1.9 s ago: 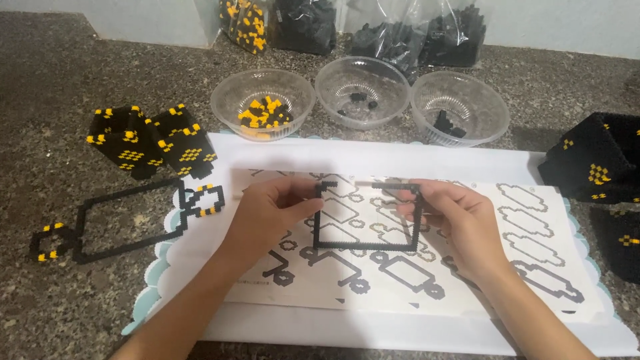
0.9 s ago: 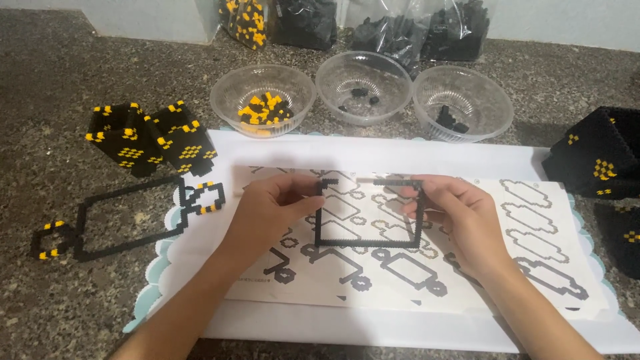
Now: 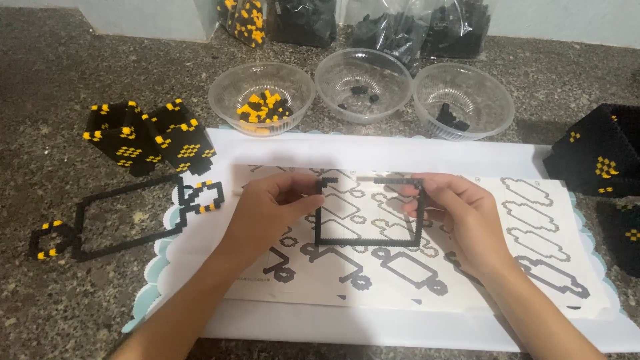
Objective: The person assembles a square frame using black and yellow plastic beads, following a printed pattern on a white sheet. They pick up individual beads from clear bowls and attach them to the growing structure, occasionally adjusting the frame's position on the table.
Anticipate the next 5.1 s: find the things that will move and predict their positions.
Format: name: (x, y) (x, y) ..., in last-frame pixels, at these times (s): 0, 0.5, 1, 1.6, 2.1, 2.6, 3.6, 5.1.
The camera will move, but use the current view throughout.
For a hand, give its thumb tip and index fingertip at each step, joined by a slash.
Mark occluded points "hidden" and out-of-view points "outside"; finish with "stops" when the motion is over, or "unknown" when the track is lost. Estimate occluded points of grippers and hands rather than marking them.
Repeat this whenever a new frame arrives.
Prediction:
black square bead frame: (369, 212) (369, 212) (369, 211) (376, 223) (376, 220) (371, 212) (384, 254) (381, 276)
small black bead piece: hidden hidden hidden hidden hidden hidden (434, 105) (381, 239)
left hand: (321, 197)/(321, 181) (321, 199)/(321, 182) (321, 199)/(322, 182) (324, 205)/(325, 190) (328, 201)/(326, 186) (320, 200)/(315, 177) (337, 234)/(343, 215) (358, 234)/(370, 227)
right hand: (430, 184)/(409, 181) (430, 186)/(410, 181) (431, 185)/(408, 181) (444, 169)/(408, 194) (417, 191)/(404, 200) (466, 102)/(461, 101) (439, 115)/(433, 112) (388, 243)/(387, 240)

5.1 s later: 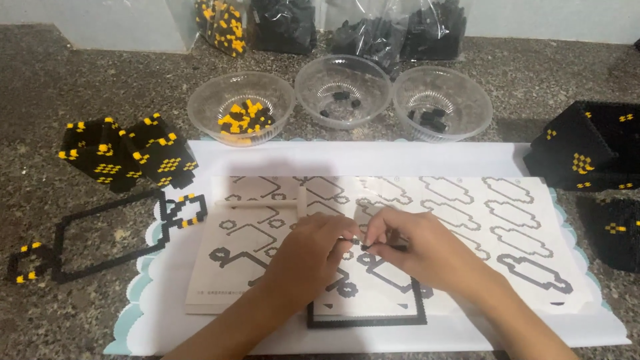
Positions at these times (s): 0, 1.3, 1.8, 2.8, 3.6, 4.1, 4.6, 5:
left hand: (342, 242)/(353, 234) (347, 247)/(349, 246) (344, 247)/(350, 244) (350, 249)/(357, 236) (350, 251)/(356, 237) (352, 248)/(358, 246) (356, 244)/(357, 228) (348, 250)/(351, 235)

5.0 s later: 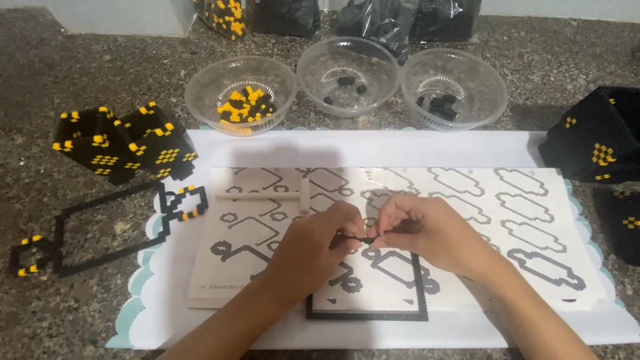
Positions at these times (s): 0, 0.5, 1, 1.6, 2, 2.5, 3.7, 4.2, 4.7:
small white plastic mallet: (270, 196) (270, 196) (270, 196) (270, 196) (270, 196) (270, 196) hidden (321, 201) (351, 230)
left hand: (352, 244)/(355, 230) (352, 238)/(361, 236) (351, 240)/(361, 234) (355, 244)/(357, 233) (353, 244)/(357, 235) (352, 240)/(361, 238) (335, 205)/(337, 188) (314, 209)/(325, 202) (330, 246)/(354, 220)

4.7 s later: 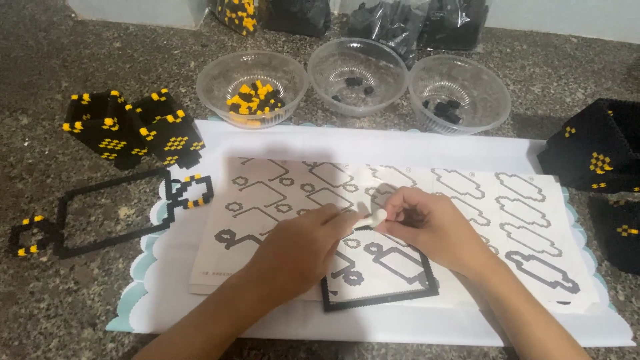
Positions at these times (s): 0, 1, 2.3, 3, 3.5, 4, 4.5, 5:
black square bead frame: (377, 267) (377, 267) (364, 253) (362, 256) (361, 256) stops
small white plastic mallet: (355, 223) (355, 227) (319, 173) (352, 201) (350, 191) (304, 151) (345, 195) (360, 222)
left hand: (334, 237)/(359, 213) (335, 240)/(354, 222) (303, 182)/(310, 170) (327, 217)/(354, 196) (320, 205)/(350, 187) (287, 171)/(300, 151) (317, 222)/(342, 198) (336, 250)/(361, 221)
right hand: (378, 228)/(388, 224) (377, 229)/(388, 227) (383, 227)/(378, 222) (382, 234)/(387, 229) (406, 233)/(413, 233) stops

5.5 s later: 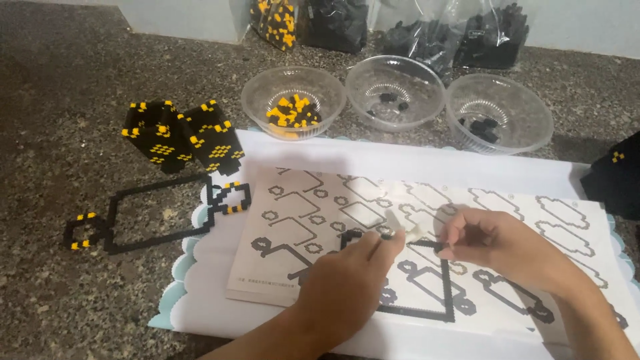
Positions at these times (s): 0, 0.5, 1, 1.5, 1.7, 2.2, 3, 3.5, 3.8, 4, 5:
black square bead frame: (394, 277) (394, 276) (394, 275) (394, 275) (396, 266) (393, 234) (404, 254) (405, 259) (402, 255) stops
small white plastic mallet: (394, 236) (338, 185) hidden hidden hidden hidden hidden hidden hidden hidden hidden
small black bead piece: (387, 237) (387, 238) (387, 238) (386, 236) (389, 226) (393, 199) (402, 218) (398, 222) (397, 220) (397, 220) hidden
left hand: (364, 261)/(398, 235) (326, 201)/(340, 181) (343, 220)/(345, 214) (348, 247)/(353, 220) (352, 236)/(354, 210) (354, 206)/(352, 183) (363, 224)/(370, 210) (365, 224)/(367, 202) (357, 213)/(360, 201) (360, 214)/(365, 205) (353, 203)/(360, 194)
right hand: (440, 253)/(453, 252) (442, 252)/(453, 252) (420, 250)/(420, 243) (421, 247)/(417, 243) (429, 236)/(430, 235) (462, 198)/(450, 190) (459, 199)/(445, 197) (487, 181)/(480, 171) (498, 97)/(486, 102) (482, 112)/(466, 110) (365, 201)/(383, 194)

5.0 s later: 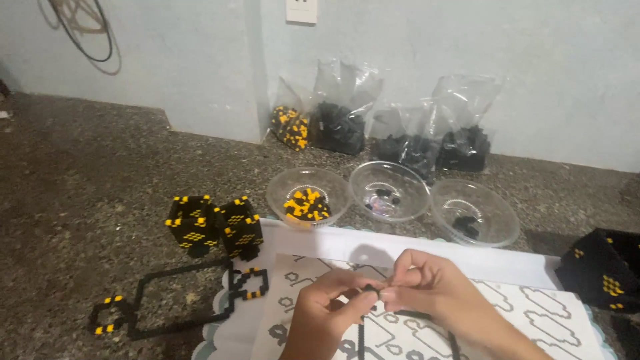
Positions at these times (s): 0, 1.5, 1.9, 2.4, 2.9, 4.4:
small black bead piece: (378, 291) (417, 343) (417, 345) (419, 338) (427, 332) (420, 327)
small black bead piece: (368, 288) (398, 338) (394, 330) (403, 331) (414, 331) (416, 321)
left hand: (369, 297)/(374, 289) (402, 351)/(401, 328) (392, 334)/(403, 322) (411, 343)/(398, 334) (410, 333)/(410, 332) (412, 326)/(409, 313)
right hand: (380, 297)/(395, 291) (427, 354)/(412, 317) (422, 350)/(412, 328) (422, 346)/(410, 329) (437, 340)/(428, 330) (423, 341)/(422, 329)

